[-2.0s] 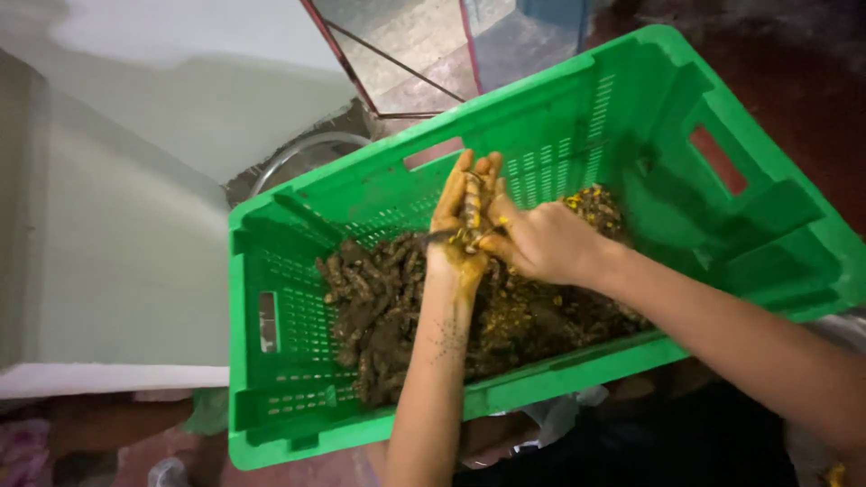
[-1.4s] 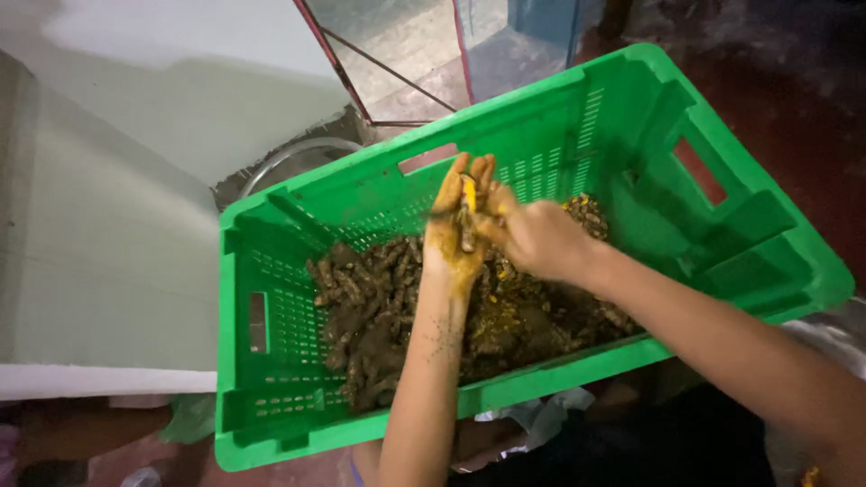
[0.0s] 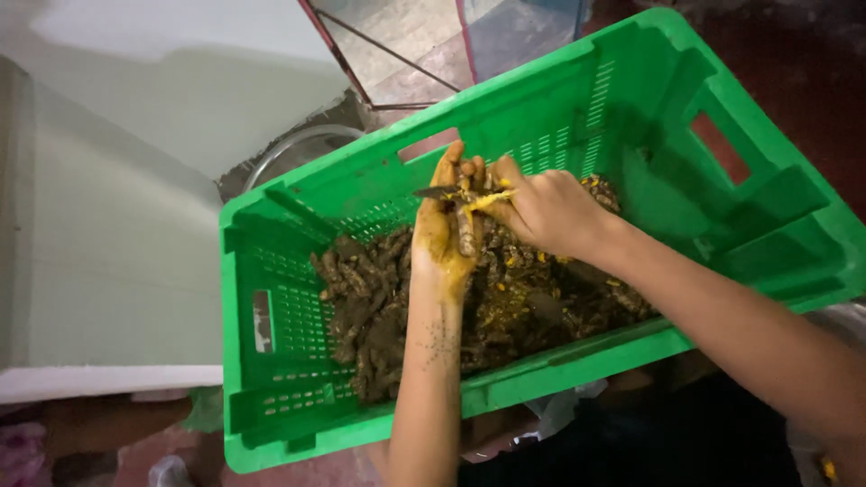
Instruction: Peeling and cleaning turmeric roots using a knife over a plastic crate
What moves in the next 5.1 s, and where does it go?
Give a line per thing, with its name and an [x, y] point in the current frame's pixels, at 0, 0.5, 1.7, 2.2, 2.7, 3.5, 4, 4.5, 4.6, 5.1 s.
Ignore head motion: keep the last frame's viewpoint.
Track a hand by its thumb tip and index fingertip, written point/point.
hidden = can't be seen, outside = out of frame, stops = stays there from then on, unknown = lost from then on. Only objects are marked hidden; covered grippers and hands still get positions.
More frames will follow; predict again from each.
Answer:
small dark-bladed knife: [468, 198] [497, 169] [459, 242] [476, 169] [463, 212] [498, 208] [460, 230] [482, 162] [484, 167] [465, 198]
finger-shaped turmeric root: [465, 214] [467, 201] [464, 192] [470, 203] [471, 193] [480, 204] [461, 192] [479, 207] [486, 201] [474, 207]
left hand: [450, 163]/[461, 143] [452, 162]/[459, 140] [455, 171]/[464, 136] [465, 171]/[475, 139] [467, 172]/[475, 139] [467, 171]/[458, 145] [456, 172]/[463, 137] [469, 173]/[473, 143] [474, 176]/[473, 142] [464, 177]/[457, 153]
right hand: [481, 206]/[493, 169] [503, 164]/[491, 181] [472, 252]/[485, 207] [492, 189]/[508, 160] [477, 221]/[496, 178] [465, 237]/[484, 209] [476, 235]/[490, 195] [489, 185]/[516, 146] [493, 189]/[517, 152] [488, 213]/[504, 174]

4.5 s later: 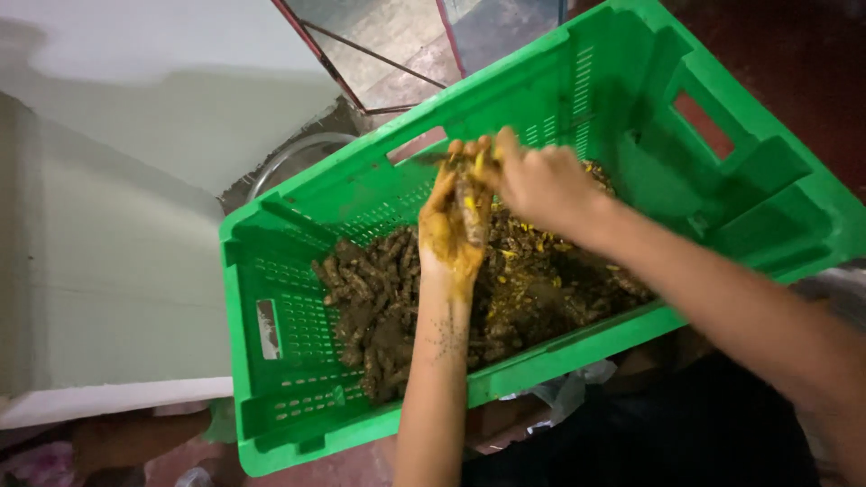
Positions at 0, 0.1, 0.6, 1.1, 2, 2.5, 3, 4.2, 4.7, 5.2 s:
small dark-bladed knife: [467, 160] [470, 164] [453, 196] [467, 183] [452, 250] [454, 228] [456, 200] [456, 215] [461, 197] [498, 143]
finger-shaped turmeric root: [470, 204] [476, 198] [464, 205] [461, 183] [453, 189] [460, 191] [471, 202] [456, 187] [476, 199] [476, 173]
left hand: [456, 171]/[458, 142] [462, 174]/[459, 140] [452, 176]/[443, 152] [450, 173]/[433, 145] [437, 162]/[447, 135] [448, 169]/[456, 138] [457, 178]/[453, 147] [446, 170]/[452, 139] [456, 179]/[454, 152] [462, 166]/[462, 150]
right hand: [475, 181]/[499, 141] [479, 185]/[501, 147] [476, 209]/[490, 169] [467, 201]/[486, 192] [473, 231]/[477, 213] [481, 214]/[488, 195] [482, 203]/[489, 181] [470, 220]/[489, 164] [473, 206]/[495, 175] [474, 184]/[480, 178]

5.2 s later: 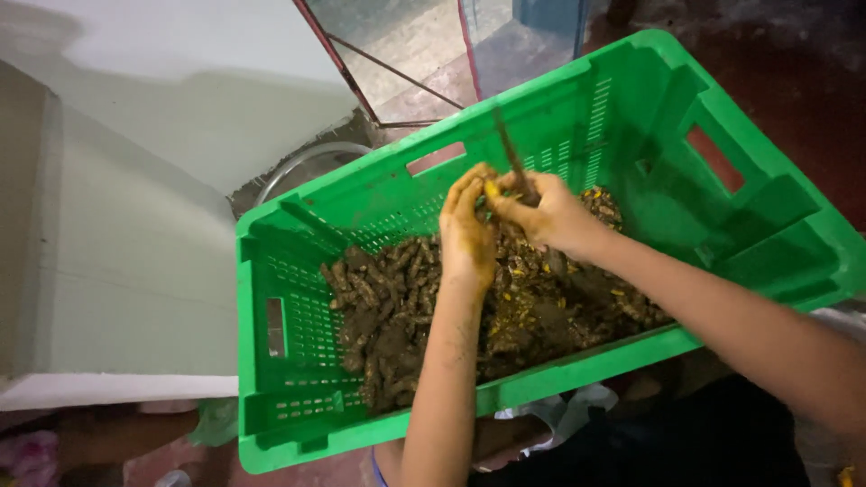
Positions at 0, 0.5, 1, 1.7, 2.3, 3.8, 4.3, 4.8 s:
small dark-bladed knife: [517, 165] [502, 179] [503, 176] [544, 135] [524, 169] [495, 184] [502, 175] [517, 153]
finger-shaped turmeric root: [492, 192] [505, 174] [505, 181] [502, 175] [504, 170] [512, 157] [505, 149] [509, 158]
left hand: [480, 184]/[480, 168] [496, 191]/[510, 190] [496, 192]/[500, 182] [496, 196]/[492, 174] [504, 197]/[494, 173] [495, 187]/[494, 163] [491, 189]/[483, 167] [495, 188]/[487, 167]
right hand: [491, 202]/[497, 197] [520, 182]/[533, 168] [513, 181]/[535, 153] [540, 151]/[570, 145] [527, 176]/[551, 162] [508, 196]/[522, 171] [507, 188]/[526, 165] [520, 172]/[548, 147]

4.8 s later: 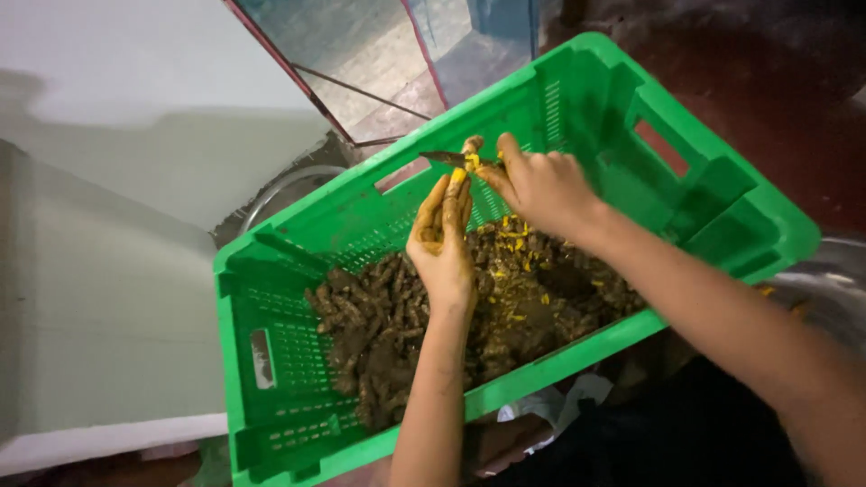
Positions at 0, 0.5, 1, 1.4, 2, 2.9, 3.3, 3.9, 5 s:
small dark-bladed knife: [471, 162] [507, 111] [473, 189] [467, 185] [466, 186] [499, 144] [506, 153] [491, 170] [516, 145]
finger-shaped turmeric root: [463, 168] [473, 168] [479, 181] [471, 184] [466, 187] [468, 196] [475, 195] [473, 200] [467, 198]
left hand: [453, 198]/[444, 179] [459, 197]/[452, 179] [467, 205]/[484, 208] [463, 200]/[476, 197] [462, 207]/[468, 203] [470, 211]/[485, 217] [475, 213]/[483, 212] [470, 214]/[491, 223] [461, 208]/[484, 223]
right hand: [475, 180]/[500, 154] [500, 141]/[502, 145] [480, 185]/[487, 147] [474, 195]/[494, 135] [468, 195]/[492, 162] [495, 162]/[524, 142] [503, 166]/[530, 154] [498, 178]/[517, 167] [514, 151]/[539, 141]

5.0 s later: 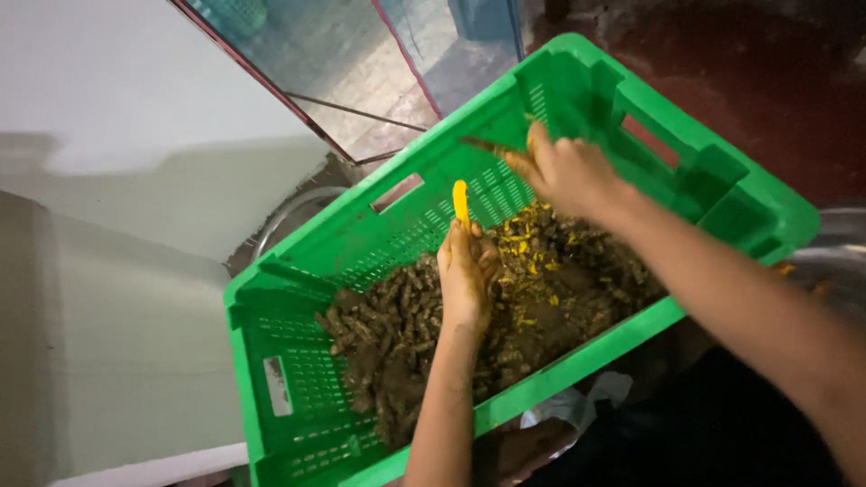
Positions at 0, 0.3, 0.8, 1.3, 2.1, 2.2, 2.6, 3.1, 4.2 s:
small dark-bladed knife: [506, 153] [466, 217] [470, 199] [500, 167] [461, 207] [472, 175] [475, 219] [471, 181] [479, 214]
left hand: [456, 221]/[480, 234] [458, 219]/[477, 235] [466, 217]/[488, 232] [469, 218]/[494, 235] [456, 217]/[468, 231] [458, 218]/[477, 224] [471, 228]/[465, 205] [467, 225]/[479, 228] [476, 237]/[469, 209]
right hand: [503, 160]/[529, 146] [472, 220]/[494, 203] [476, 207]/[488, 176] [498, 171]/[525, 163] [467, 209]/[486, 185] [472, 188]/[495, 174] [483, 224]/[503, 199] [480, 196]/[498, 185] [487, 219]/[494, 197]

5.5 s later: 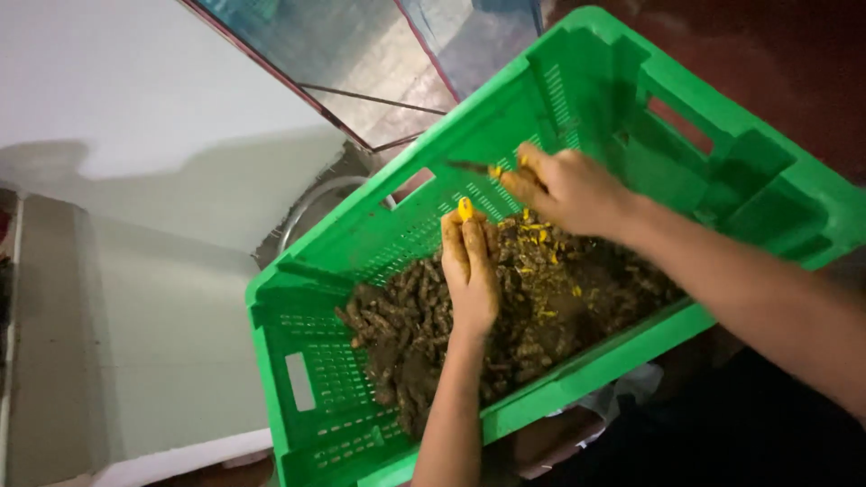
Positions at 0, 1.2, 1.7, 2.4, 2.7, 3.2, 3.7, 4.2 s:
small dark-bladed knife: [497, 172] [501, 164] [487, 188] [476, 213] [482, 206] [478, 197] [473, 207] [478, 191]
finger-shaped turmeric root: [465, 214] [475, 219] [476, 208] [476, 196] [482, 201] [477, 209] [472, 201] [448, 195]
left hand: [466, 224]/[483, 222] [469, 223]/[485, 221] [474, 222]/[480, 199] [474, 217]/[479, 204] [477, 219]/[486, 207] [465, 223]/[475, 208] [467, 220]/[476, 206] [453, 210]/[453, 198]
right hand: [502, 187]/[527, 180] [499, 173]/[537, 167] [494, 192]/[519, 187] [485, 210]/[482, 187] [494, 197]/[489, 181] [495, 207]/[482, 194] [492, 209]/[477, 197] [473, 226]/[490, 204]

